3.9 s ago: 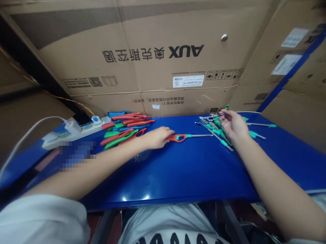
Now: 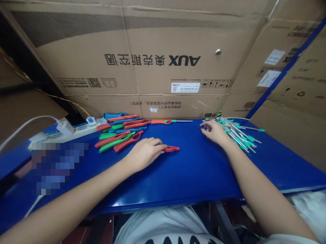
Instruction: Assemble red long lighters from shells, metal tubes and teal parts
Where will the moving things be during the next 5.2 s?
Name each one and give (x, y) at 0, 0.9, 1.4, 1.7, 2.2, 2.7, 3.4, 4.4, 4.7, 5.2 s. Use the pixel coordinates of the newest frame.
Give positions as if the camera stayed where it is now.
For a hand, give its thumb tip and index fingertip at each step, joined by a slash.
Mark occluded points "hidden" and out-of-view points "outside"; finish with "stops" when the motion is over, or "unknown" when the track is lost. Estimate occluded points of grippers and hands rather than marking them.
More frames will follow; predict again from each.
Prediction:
red lighter shell half: (166, 147) (162, 147) (164, 142) (163, 145) (167, 144) (162, 141) stops
metal tube with teal collar: hidden hidden hidden hidden hidden (220, 125) (185, 133) (183, 149) (184, 148) (185, 150)
left hand: (165, 151)/(168, 148) (156, 154)/(162, 144) (156, 150)/(160, 134) (156, 149)/(160, 140) (164, 160)/(164, 153) (160, 156)/(160, 154) (159, 144)/(156, 126) (161, 144)/(161, 144) (159, 146)/(162, 144) (158, 149)/(162, 149)
right hand: (203, 129)/(200, 127) (175, 152)/(175, 150) (177, 139)/(180, 142) (174, 149)/(178, 149) (219, 136)/(219, 135) (215, 129)/(217, 129) (183, 135)/(183, 134) (179, 151)/(178, 153) (180, 149)/(181, 149) (182, 153)/(183, 152)

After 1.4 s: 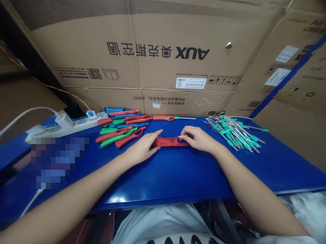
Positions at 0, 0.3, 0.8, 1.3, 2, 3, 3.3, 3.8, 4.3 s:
red lighter shell half: (169, 143) (171, 153) (173, 152) (172, 150) (165, 147) stops
metal tube with teal collar: hidden hidden hidden (224, 124) (189, 131) (187, 147) (188, 146) (189, 148) (187, 148)
left hand: (158, 147)/(163, 131) (158, 146)/(163, 137) (167, 158)/(166, 151) (163, 154)/(162, 151) (162, 141)/(160, 123) (164, 141)/(164, 141) (162, 143)/(165, 141) (161, 146)/(165, 147) (162, 147)/(165, 148)
right hand: (181, 137)/(183, 140) (177, 147)/(181, 147) (222, 135)/(223, 134) (219, 127)/(221, 127) (186, 133)/(187, 131) (183, 148)/(181, 150) (184, 147)/(184, 147) (185, 151)/(186, 150) (186, 148)/(187, 151)

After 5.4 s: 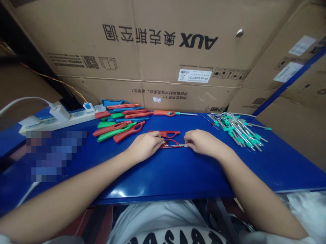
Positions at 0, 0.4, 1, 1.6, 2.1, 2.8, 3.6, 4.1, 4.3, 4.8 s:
metal tube with teal collar: (187, 145) (187, 145) (182, 146) (189, 145) (189, 144) (189, 144) (189, 144) (189, 145) (189, 144) (177, 146)
left hand: (164, 143)/(164, 145) (163, 144)/(159, 146) (163, 148)/(165, 142) (164, 149)/(164, 147) (164, 149)/(164, 148) (162, 150)/(161, 147) (157, 150)/(162, 148) (161, 151)/(165, 144) (163, 150)/(168, 146) (163, 148)/(169, 143)
right hand: (187, 144)/(189, 147) (187, 145)/(189, 147) (175, 151)/(173, 145) (172, 149)/(172, 147) (174, 149)/(172, 148) (173, 149)/(172, 148) (172, 150)/(172, 149) (173, 147)/(172, 145) (173, 145)/(174, 147) (177, 144)/(178, 145)

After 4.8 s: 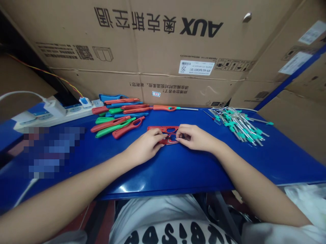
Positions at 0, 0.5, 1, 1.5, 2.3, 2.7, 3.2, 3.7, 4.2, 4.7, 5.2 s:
metal tube with teal collar: (177, 142) (179, 141) (182, 141) (182, 141) (181, 141) (180, 141) (186, 137) (195, 138) (197, 141) (193, 141) (183, 143)
teal plastic trigger: hidden hidden hidden hidden hidden hidden hidden hidden hidden (189, 130) (174, 139)
left hand: (163, 143)/(169, 138) (164, 143)/(168, 138) (163, 143)/(171, 138) (162, 143)/(170, 142) (161, 143)/(168, 142) (161, 144)/(168, 142) (162, 144)/(170, 141) (161, 146)/(171, 143) (164, 146)/(171, 145) (166, 146)/(170, 142) (165, 145)/(168, 144)
right hand: (178, 139)/(178, 140) (182, 142)/(179, 142) (181, 145)/(178, 143) (179, 143)/(177, 143) (180, 143)/(177, 143) (178, 143)/(174, 143) (186, 128)/(183, 126) unknown

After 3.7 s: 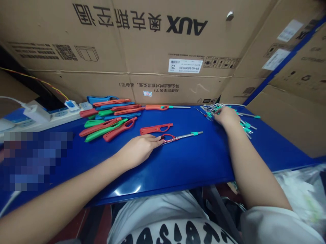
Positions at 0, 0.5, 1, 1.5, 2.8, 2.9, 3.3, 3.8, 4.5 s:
red lighter shell half: (164, 140) (164, 141) (160, 143) (159, 143) stops
metal tube with teal collar: (188, 136) (189, 138) (186, 139) (176, 141) (185, 135) (185, 135) (185, 135) (185, 135) hidden
teal plastic trigger: hidden hidden (182, 128) (167, 138) (163, 139) stops
left hand: (155, 146)/(165, 143) (157, 145)/(164, 144) (160, 145)/(164, 141) (159, 144)/(162, 144) (159, 146)/(160, 142) (159, 146)/(160, 142) (159, 146)/(160, 142) (159, 146)/(160, 142) (158, 146)/(162, 136)

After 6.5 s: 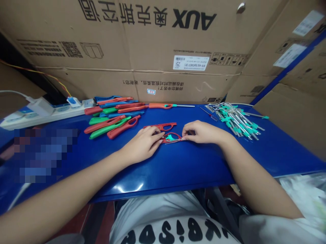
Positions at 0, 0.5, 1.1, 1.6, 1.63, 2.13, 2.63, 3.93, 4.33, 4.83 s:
metal tube with teal collar: (186, 139) (186, 138) (186, 138) (193, 134) (193, 134) (194, 136) (195, 137) (195, 136) (195, 137) hidden
clear lighter gas tank: hidden hidden hidden hidden hidden hidden (208, 111) (158, 129) stops
left hand: (162, 141)/(167, 136) (162, 143)/(169, 139) (162, 142)/(167, 139) (162, 143)/(165, 141) (162, 143)/(165, 141) (161, 142)/(166, 138) (159, 139)/(168, 134) (164, 129)/(163, 132) (165, 130)/(161, 134) (165, 132)/(164, 129)
right hand: (183, 138)/(184, 140) (182, 139)/(179, 140) (180, 141)/(177, 142) (198, 119)/(198, 118) (203, 118)/(203, 116) (220, 117)/(220, 117) (207, 114)/(209, 115) (174, 143)/(170, 142) (173, 142)/(171, 142) (168, 141)/(169, 139)

